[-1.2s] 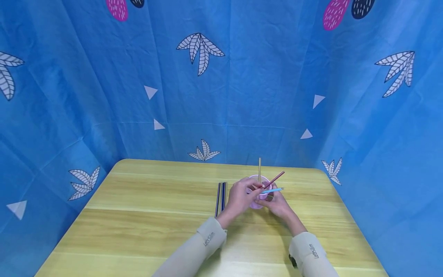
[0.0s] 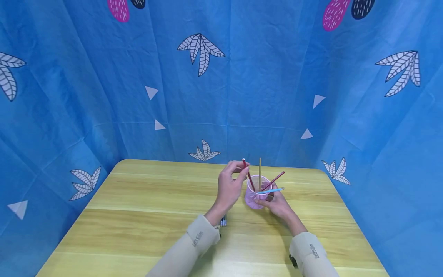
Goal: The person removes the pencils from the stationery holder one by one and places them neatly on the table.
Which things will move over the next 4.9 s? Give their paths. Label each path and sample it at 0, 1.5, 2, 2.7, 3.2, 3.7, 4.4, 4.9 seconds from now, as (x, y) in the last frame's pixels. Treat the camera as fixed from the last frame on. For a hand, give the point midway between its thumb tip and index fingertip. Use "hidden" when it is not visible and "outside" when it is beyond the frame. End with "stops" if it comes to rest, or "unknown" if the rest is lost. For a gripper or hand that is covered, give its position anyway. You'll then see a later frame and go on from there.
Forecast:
red pencil: (249, 175) (232, 184) (221, 187) (210, 190) (211, 194) (211, 198) (215, 200) (216, 201)
left hand: (250, 167) (234, 167) (223, 168) (215, 173) (215, 177) (215, 181) (218, 185) (220, 186)

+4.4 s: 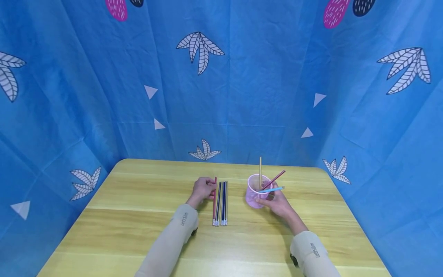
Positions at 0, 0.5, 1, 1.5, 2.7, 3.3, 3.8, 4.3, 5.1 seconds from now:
light blue pencil: (273, 189) (273, 189) (271, 188) (268, 193) (259, 198) (252, 198) (249, 195) (246, 194) (246, 192)
yellow pencil: (260, 172) (260, 173) (258, 172) (261, 174) (268, 183) (270, 186) (271, 190) stops
dark red pencil: (274, 179) (274, 179) (272, 178) (273, 183) (272, 196) (268, 199) (264, 201) (264, 201) hidden
left hand: (218, 185) (220, 185) (220, 186) (220, 186) (220, 187) (219, 186) (225, 182) (246, 191) (248, 190)

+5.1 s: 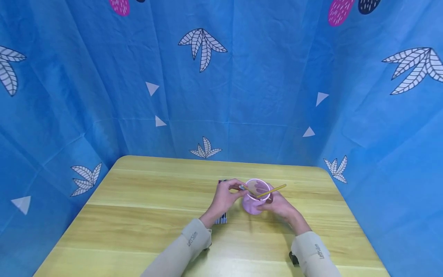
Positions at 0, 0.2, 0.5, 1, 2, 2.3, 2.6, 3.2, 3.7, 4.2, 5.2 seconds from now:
light blue pencil: (246, 191) (246, 190) (245, 190) (244, 188) (242, 186) (240, 184) (235, 181) (223, 174) (212, 172) (203, 173) (205, 185)
left hand: (248, 189) (248, 188) (246, 187) (244, 185) (240, 182) (238, 179) (232, 177) (219, 170) (206, 165) (197, 160) (206, 167)

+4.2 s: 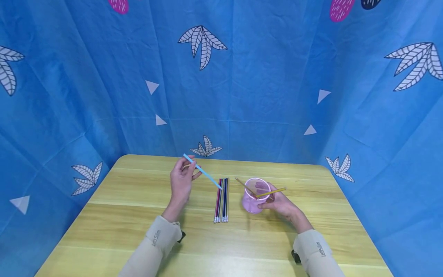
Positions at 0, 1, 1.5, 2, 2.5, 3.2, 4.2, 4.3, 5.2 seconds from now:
light blue pencil: (203, 172) (206, 180) (204, 188) (207, 192) (209, 194) (211, 198) stops
left hand: (198, 159) (206, 166) (210, 173) (213, 177) (216, 178) (218, 181) stops

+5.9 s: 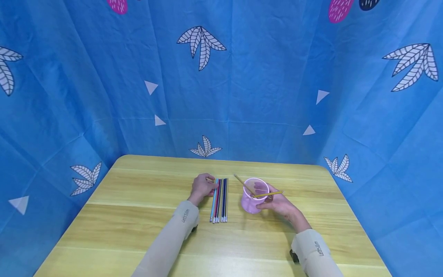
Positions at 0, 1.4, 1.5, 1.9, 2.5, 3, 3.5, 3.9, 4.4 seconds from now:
orange-yellow pencil: (244, 185) (246, 187) (246, 187) (244, 183) (243, 179) (239, 174) (229, 174) (221, 177) (212, 181)
left hand: (219, 182) (245, 180) (245, 179) (244, 175) (241, 166) (236, 159) (228, 159) (221, 161) (213, 162)

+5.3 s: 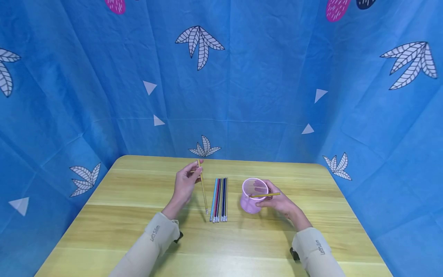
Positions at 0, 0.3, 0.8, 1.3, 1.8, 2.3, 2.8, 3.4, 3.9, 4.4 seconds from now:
orange-yellow pencil: (203, 186) (202, 187) (204, 188) (204, 190) (205, 190) (205, 192) (207, 193) (208, 197) stops
left hand: (204, 164) (204, 166) (205, 166) (206, 169) (207, 169) (208, 170) (210, 172) (213, 177) (215, 179) (216, 179)

